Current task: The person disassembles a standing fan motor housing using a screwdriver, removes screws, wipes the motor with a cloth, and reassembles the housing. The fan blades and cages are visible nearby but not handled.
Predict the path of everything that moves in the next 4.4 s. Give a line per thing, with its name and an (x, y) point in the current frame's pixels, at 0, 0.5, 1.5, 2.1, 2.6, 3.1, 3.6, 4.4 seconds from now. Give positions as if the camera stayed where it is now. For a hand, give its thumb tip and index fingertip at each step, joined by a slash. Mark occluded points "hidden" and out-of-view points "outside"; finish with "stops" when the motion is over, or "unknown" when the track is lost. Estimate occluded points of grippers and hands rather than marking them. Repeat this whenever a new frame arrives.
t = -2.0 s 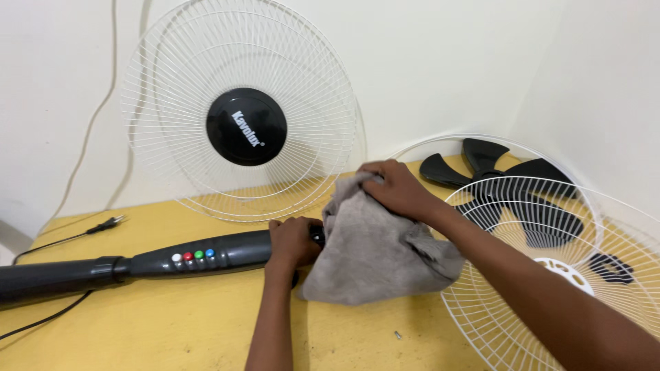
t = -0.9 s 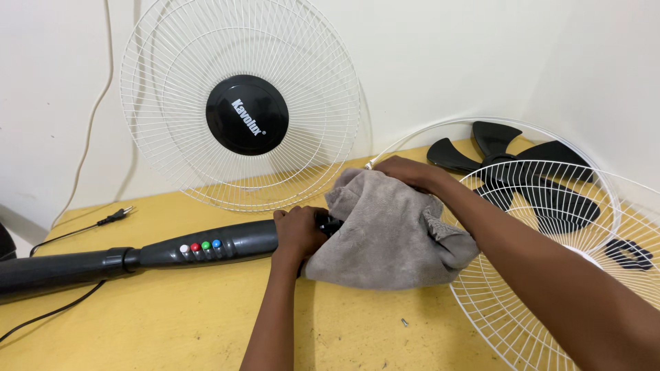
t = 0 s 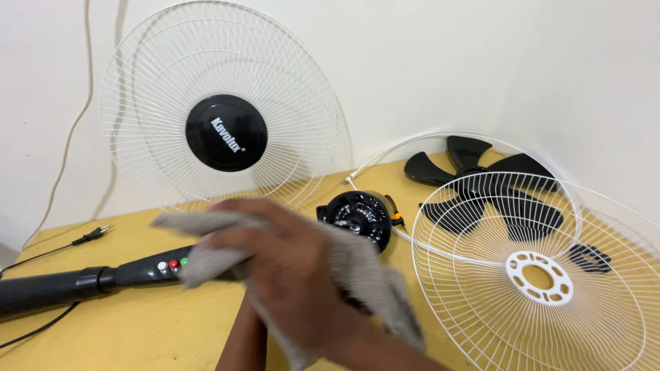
gray cloth: (351, 273) (290, 315) (333, 302) (320, 304) (317, 311) (331, 297) (339, 300) (343, 316)
black fan stand with motor housing: (180, 265) (217, 254) (224, 253) stops
left hand: (305, 249)/(306, 233) (303, 239)/(310, 229) (307, 248)/(316, 228) (312, 252)/(314, 229) (303, 242)/(315, 216) (316, 230)/(313, 224) (325, 236)/(330, 216) (336, 246)/(350, 234)
right hand: (252, 254)/(220, 236) (287, 263)/(277, 235) (383, 248)/(375, 221) (351, 246)/(335, 224) (337, 259)/(325, 235) (360, 251)/(361, 233) (380, 226)/(387, 199) (381, 225)/(388, 198)

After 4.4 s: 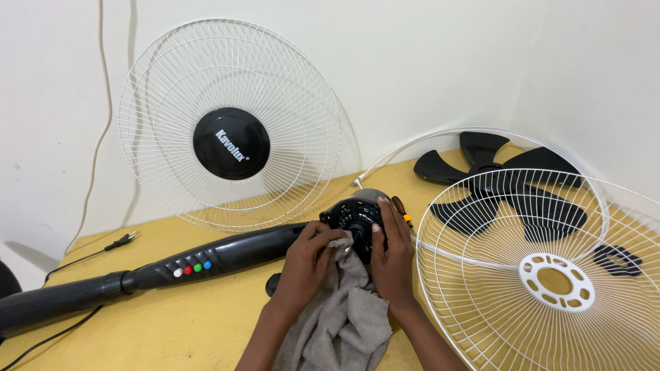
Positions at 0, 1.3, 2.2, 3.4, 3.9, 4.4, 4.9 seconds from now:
gray cloth: (340, 314) (332, 308) (270, 279) hidden hidden hidden hidden
black fan stand with motor housing: (232, 255) (229, 251) (254, 236) hidden (312, 214) (306, 220) (306, 219)
left hand: (332, 248)/(345, 235) (316, 244)/(314, 231) (261, 238)/(259, 215) (366, 220)/(365, 212) (319, 252)/(316, 216) (265, 261)/(261, 223) (268, 262)/(265, 217)
right hand: (376, 225)/(382, 199) (374, 222)/(380, 197) (358, 226)/(362, 199) unknown

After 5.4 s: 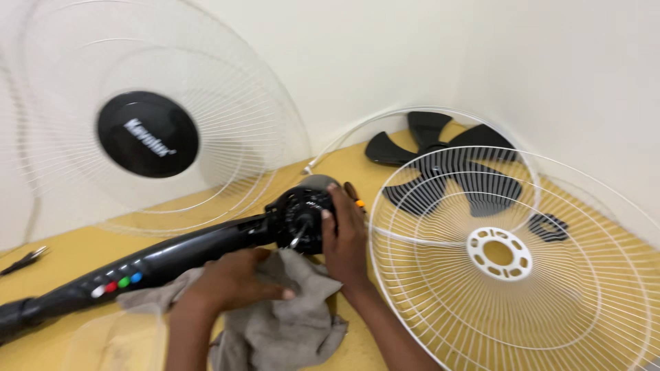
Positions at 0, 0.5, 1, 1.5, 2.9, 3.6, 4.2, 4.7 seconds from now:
gray cloth: (278, 319) (280, 322) (254, 315) (207, 315) (227, 313) stops
black fan stand with motor housing: (170, 261) (170, 265) (171, 260) (175, 260) (171, 259) (173, 252) (170, 249) (179, 250)
left hand: (280, 297)/(266, 255) (281, 333)/(281, 271) (229, 286)/(235, 265) (303, 308)/(298, 289) (314, 314)/(315, 309) (331, 318)/(330, 303) (279, 236)/(267, 216) (290, 235)/(268, 214)
right hand: (326, 211)/(331, 187) (325, 205)/(327, 186) (329, 200)/(331, 183) (327, 200)/(329, 185) (325, 199)/(328, 183) (323, 198)/(327, 181) (320, 197)/(324, 179) (354, 186)/(358, 183)

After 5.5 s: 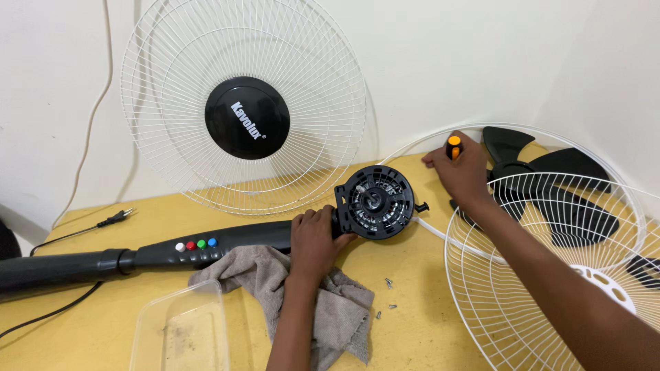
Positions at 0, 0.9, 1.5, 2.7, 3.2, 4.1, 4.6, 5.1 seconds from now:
orange and black screwdriver: (454, 148) (383, 276) (397, 274) (434, 205) (436, 221) (440, 205) (433, 209) (431, 210)
left hand: (356, 237)/(332, 217) (359, 235)/(332, 194) (366, 240)/(336, 181) (341, 257)/(330, 224) (331, 250)/(325, 220) (323, 250)/(328, 225) stops
right hand: (432, 153)/(435, 157) (390, 282)/(392, 269) (398, 283)/(401, 276) (407, 209)/(403, 208) (415, 227)/(410, 221) (415, 211)/(410, 210) (423, 219)/(410, 207) (425, 218)/(407, 206)

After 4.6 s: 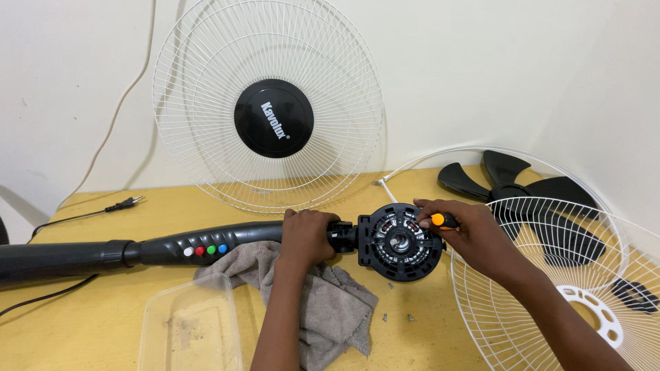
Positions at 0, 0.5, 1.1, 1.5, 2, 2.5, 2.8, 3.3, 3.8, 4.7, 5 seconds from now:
orange and black screwdriver: (443, 221) (442, 221) (447, 227) (454, 229) (490, 210) (483, 252) (464, 233) (451, 211) (446, 203) (432, 204) (473, 194)
right hand: (432, 230)/(421, 217) (434, 229)/(418, 216) (438, 235)/(422, 222) (438, 233)/(430, 221) (459, 203)/(454, 201) (456, 245)/(454, 248) (441, 224)/(439, 228) (433, 206)/(427, 209) (426, 203)/(420, 209) (415, 207)/(408, 207) (453, 188)/(449, 188)

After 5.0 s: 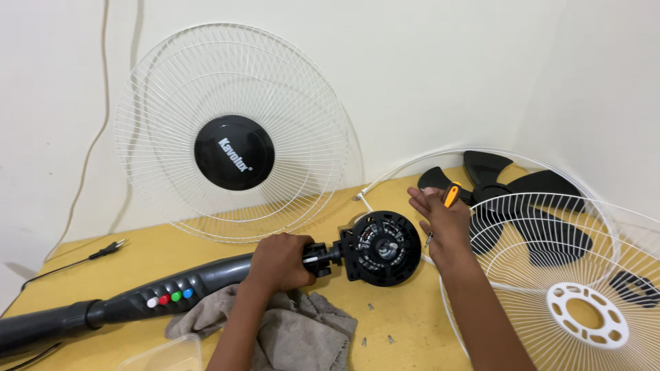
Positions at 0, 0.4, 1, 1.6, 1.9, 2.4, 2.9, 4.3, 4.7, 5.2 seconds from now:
orange and black screwdriver: (450, 198) (422, 207) (417, 209) (418, 201) (424, 200) (421, 200) (415, 203) (404, 205) (402, 203) (424, 175)
left hand: (310, 276)/(308, 253) (308, 277)/(307, 256) (307, 274)/(308, 252) (309, 264)/(318, 243) (302, 264)/(330, 226) (300, 267)/(330, 227) (302, 267)/(330, 228) stops
right hand: (428, 195)/(425, 195) (402, 202)/(402, 207) (405, 202)/(406, 207) (405, 194)/(406, 200) (408, 194)/(407, 196) (404, 194)/(405, 196) (391, 214)/(395, 219) (385, 218)/(389, 208) (385, 216)/(398, 202) (406, 184)/(406, 169)

